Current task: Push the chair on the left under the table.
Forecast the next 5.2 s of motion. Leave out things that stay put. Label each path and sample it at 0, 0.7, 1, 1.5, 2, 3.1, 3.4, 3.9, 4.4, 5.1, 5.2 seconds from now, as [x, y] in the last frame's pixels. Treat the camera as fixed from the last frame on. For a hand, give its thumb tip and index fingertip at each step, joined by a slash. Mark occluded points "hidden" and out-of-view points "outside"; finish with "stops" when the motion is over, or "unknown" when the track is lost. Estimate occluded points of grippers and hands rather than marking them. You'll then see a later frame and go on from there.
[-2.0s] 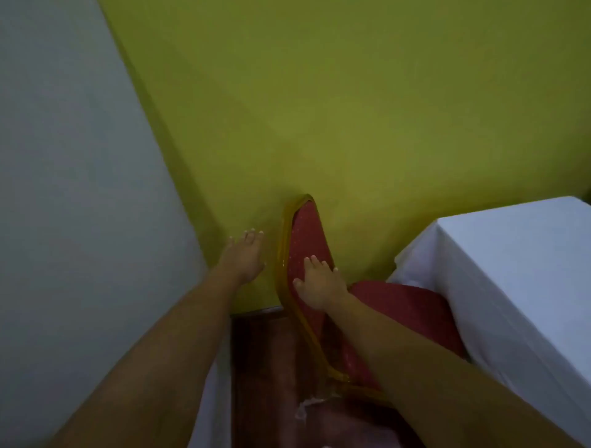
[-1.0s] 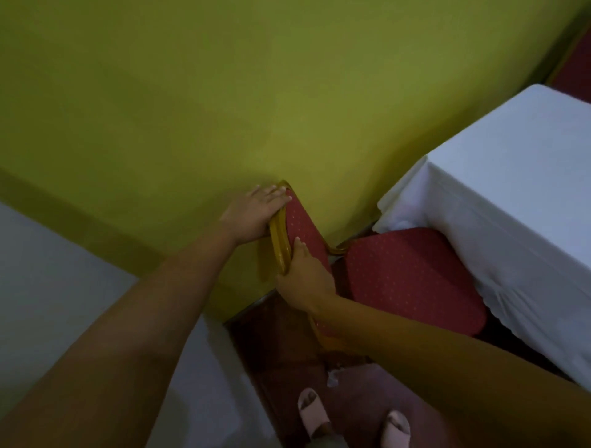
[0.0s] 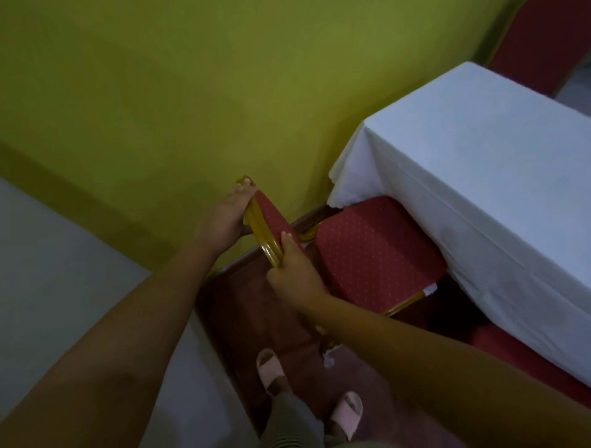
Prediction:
red padded chair with gold frame: [328, 259] [355, 291] [361, 274] [370, 262] [365, 259] [382, 239] [379, 235] [380, 247] stops
red padded chair with gold frame: [531, 360] [531, 360] [531, 360] [531, 360] [531, 360] [531, 360] [531, 360] [531, 360] [531, 360] outside outside
left hand: [254, 228]/[254, 186] [277, 281]/[284, 237] [299, 268]/[300, 229] [329, 262]/[324, 224] [342, 262]/[340, 219] [389, 234]/[374, 187] [385, 235]/[368, 189] [385, 286]/[387, 245] outside outside outside
right hand: [274, 273]/[285, 231] [314, 342]/[317, 288] [333, 326]/[331, 275] [366, 300]/[373, 258] [370, 289]/[376, 265] [405, 251]/[414, 233] [402, 253]/[418, 235] [499, 369]/[514, 343] outside unknown

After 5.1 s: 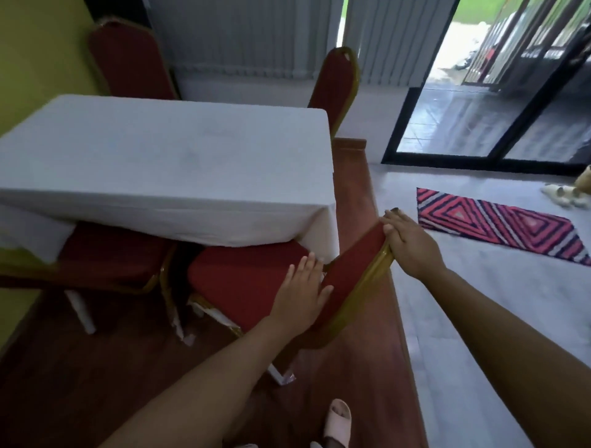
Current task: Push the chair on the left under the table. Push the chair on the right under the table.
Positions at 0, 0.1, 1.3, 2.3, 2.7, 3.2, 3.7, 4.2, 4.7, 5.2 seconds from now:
red padded chair with gold frame: [328, 291] [340, 280] [295, 290] [235, 310] [209, 309] [208, 290] [208, 281] [196, 281] stops
left hand: [332, 285]/[319, 256] [356, 279]/[333, 255] [306, 305]/[301, 286] [185, 324]/[183, 304] [131, 308]/[136, 297] [115, 256]/[126, 254] [110, 244]/[125, 248] [102, 251]/[108, 238] [157, 248]/[143, 235] [297, 243]/[284, 225]
right hand: [388, 223]/[379, 216] [389, 224]/[378, 218] [373, 260]/[366, 261] [273, 313]/[288, 332] [210, 311]/[216, 317] [193, 261]/[200, 272] [188, 252]/[198, 269] [181, 259]/[192, 244] [220, 271]/[228, 246] [360, 248]/[361, 237]

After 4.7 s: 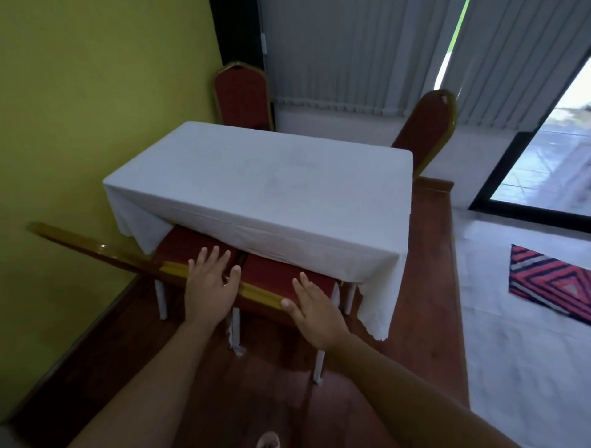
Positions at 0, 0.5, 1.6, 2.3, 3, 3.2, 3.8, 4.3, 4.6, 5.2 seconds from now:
left hand: [236, 266]/[227, 251] [362, 288]/[351, 266] [440, 226]/[432, 215] [495, 167]/[484, 161] [480, 110]/[472, 105] [465, 102]/[456, 98] [413, 91]/[402, 90] [378, 92]/[367, 93] [360, 89]/[350, 90] [326, 89]/[317, 92]
right hand: [284, 301]/[295, 276] [432, 310]/[435, 296] [496, 231]/[500, 226] [536, 174]/[538, 170] [506, 119]/[506, 118] [490, 108]/[488, 107] [427, 92]/[422, 93] [386, 88]/[379, 89] [364, 84]/[356, 85] [327, 83]/[318, 84]

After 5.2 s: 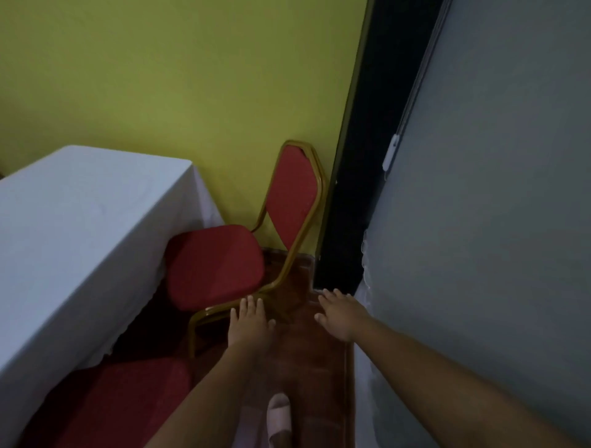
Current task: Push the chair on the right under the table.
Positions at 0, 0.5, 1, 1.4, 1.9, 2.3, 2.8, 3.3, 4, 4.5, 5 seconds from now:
red padded chair with gold frame: [248, 248] [248, 248] [248, 248] [275, 223] [258, 237] [244, 244] [240, 246] [212, 263] [206, 274] [191, 272] [189, 269]
left hand: [272, 315]/[257, 294] [294, 212]/[282, 199] [328, 176]/[310, 162] [326, 184]/[308, 163] [317, 196]/[300, 173] [300, 216]/[285, 190] [297, 194]/[283, 182] [259, 225]/[241, 214] [241, 204]/[220, 213] [214, 204]/[201, 212] [207, 200]/[198, 208]
right hand: [316, 311]/[320, 290] [330, 189]/[329, 170] [321, 147]/[301, 131] [309, 152]/[293, 139] [306, 159]/[291, 147] [301, 171]/[284, 157] [286, 160]/[279, 161] [263, 183]/[255, 188] [253, 182]/[240, 194] [234, 174]/[223, 186] [226, 170]/[216, 182]

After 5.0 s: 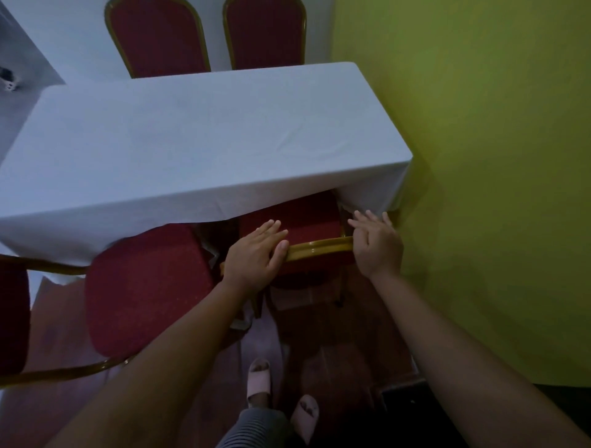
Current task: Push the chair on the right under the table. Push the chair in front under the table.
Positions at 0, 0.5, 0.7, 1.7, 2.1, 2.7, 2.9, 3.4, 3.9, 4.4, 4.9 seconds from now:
red padded chair with gold frame: [305, 245] [305, 238] [311, 235] [305, 242] stops
red padded chair with gold frame: [106, 300] [106, 300] [106, 300] [106, 300] [106, 300] [106, 300] [106, 300] outside [11, 305] outside outside
left hand: [283, 239]/[285, 232] [276, 226]/[275, 217] [283, 221]/[280, 214] [206, 257]/[201, 235] [79, 270]/[80, 247] outside outside outside outside outside outside
right hand: [362, 225]/[350, 221] [351, 213]/[340, 210] [356, 209]/[346, 206] [286, 227]/[304, 205] [168, 257]/[186, 231] outside outside outside outside outside outside

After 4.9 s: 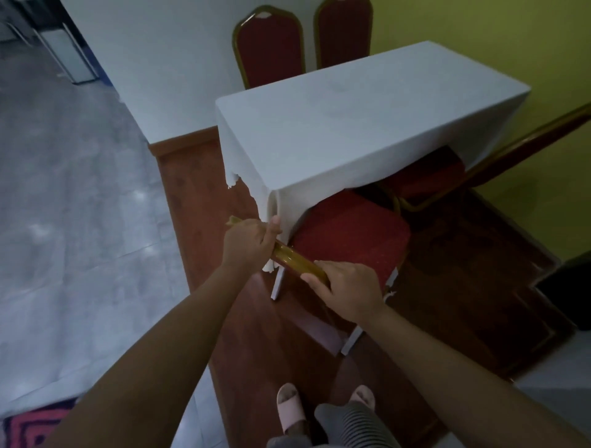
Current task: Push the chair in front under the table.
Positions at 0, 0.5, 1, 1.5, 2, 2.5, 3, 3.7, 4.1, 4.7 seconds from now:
red padded chair with gold frame: [314, 254] [329, 258] [347, 275] [372, 266] [387, 251] [427, 228] [429, 211] [418, 188] [426, 179] [421, 179]
left hand: [274, 213]/[278, 237] [285, 214]/[291, 224] [321, 262]/[326, 257] [358, 256]/[359, 248] [392, 247]/[386, 243] [443, 221]/[429, 225] [441, 197]/[418, 207] [414, 172]/[403, 183] [425, 161]/[412, 175] [426, 175]/[415, 170]
right hand: [305, 270]/[315, 269] [335, 255]/[337, 281] [400, 272]/[392, 266] [438, 256]/[424, 244] [467, 236]/[446, 232] [507, 198]/[481, 202] [496, 179]/[472, 183] [472, 149]/[450, 155] [475, 139]/[454, 144] [482, 145]/[475, 138]

